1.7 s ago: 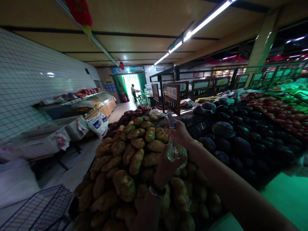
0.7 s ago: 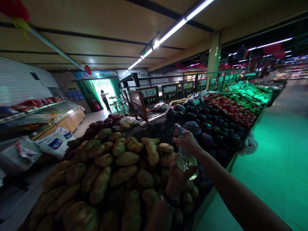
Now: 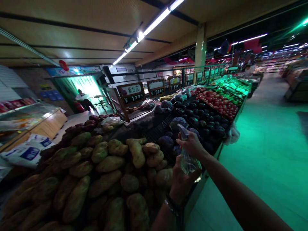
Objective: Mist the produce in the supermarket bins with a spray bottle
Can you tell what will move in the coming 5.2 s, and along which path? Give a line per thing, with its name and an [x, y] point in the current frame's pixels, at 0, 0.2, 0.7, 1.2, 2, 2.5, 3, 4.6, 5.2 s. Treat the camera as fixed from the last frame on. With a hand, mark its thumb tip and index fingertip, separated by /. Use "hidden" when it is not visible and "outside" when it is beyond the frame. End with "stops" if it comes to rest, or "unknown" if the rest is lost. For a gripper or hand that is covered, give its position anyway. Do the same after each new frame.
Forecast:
clear spray bottle with grey nozzle: [189, 156] [197, 155] [206, 129] [210, 137] [191, 118] [193, 116] [196, 117] [193, 124] [198, 121]
left hand: [202, 170]/[190, 158] [212, 172]/[198, 159] [219, 139]/[204, 133] [222, 143]/[209, 141] [199, 121]/[190, 121] [201, 119]/[193, 119] unknown
right hand: [177, 139]/[179, 138] [185, 141]/[188, 140] [196, 117]/[198, 116] [199, 127]/[201, 126] [183, 111]/[183, 109] [186, 109]/[185, 107] [187, 112]/[186, 110] [185, 119]/[184, 118] [189, 116]/[188, 115]

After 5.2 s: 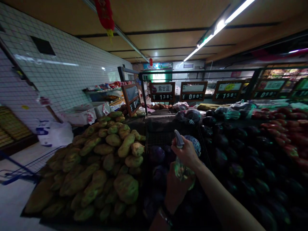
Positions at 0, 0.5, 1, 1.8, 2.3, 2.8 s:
clear spray bottle with grey nozzle: [182, 162] [217, 166] [239, 172] [283, 184] outside outside
left hand: [194, 174]/[184, 165] [231, 182]/[215, 167] [259, 196]/[238, 175] outside/[277, 189] outside outside
right hand: [173, 146]/[174, 144] [208, 146]/[211, 146] [229, 149]/[232, 150] [268, 157]/[271, 158] outside outside

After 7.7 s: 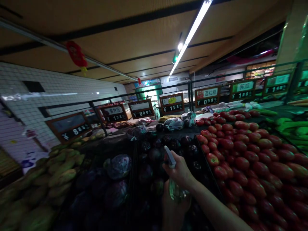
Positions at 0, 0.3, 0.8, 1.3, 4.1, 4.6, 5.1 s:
clear spray bottle with grey nozzle: [176, 180] [175, 174] [182, 176] [201, 172] hidden outside outside
left hand: [182, 184]/[178, 180] [188, 186]/[176, 176] [199, 189]/[185, 179] [220, 189]/[203, 174] unknown
right hand: [165, 165]/[166, 162] [163, 160]/[165, 160] [170, 163]/[172, 162] [189, 158]/[191, 160] unknown

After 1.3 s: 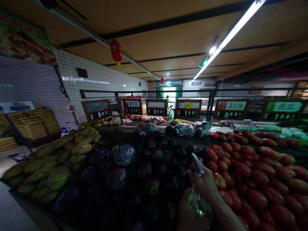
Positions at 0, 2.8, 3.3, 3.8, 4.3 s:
clear spray bottle with grey nozzle: [199, 189] hidden outside outside outside

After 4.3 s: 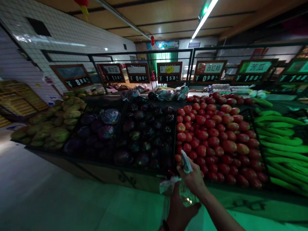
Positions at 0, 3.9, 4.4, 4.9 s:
clear spray bottle with grey nozzle: [188, 182] [265, 161] [258, 139] [231, 162]
right hand: [178, 167]/[180, 166] [260, 151]/[264, 148] [251, 126]/[258, 125] [228, 149]/[230, 146]

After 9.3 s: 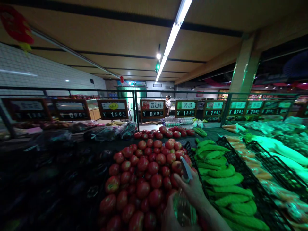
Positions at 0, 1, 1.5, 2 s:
clear spray bottle with grey nozzle: [186, 195] [237, 202] [241, 205] [207, 201]
right hand: [175, 174]/[176, 161] [222, 182]/[217, 168] [227, 187]/[223, 179] [194, 180]/[192, 167]

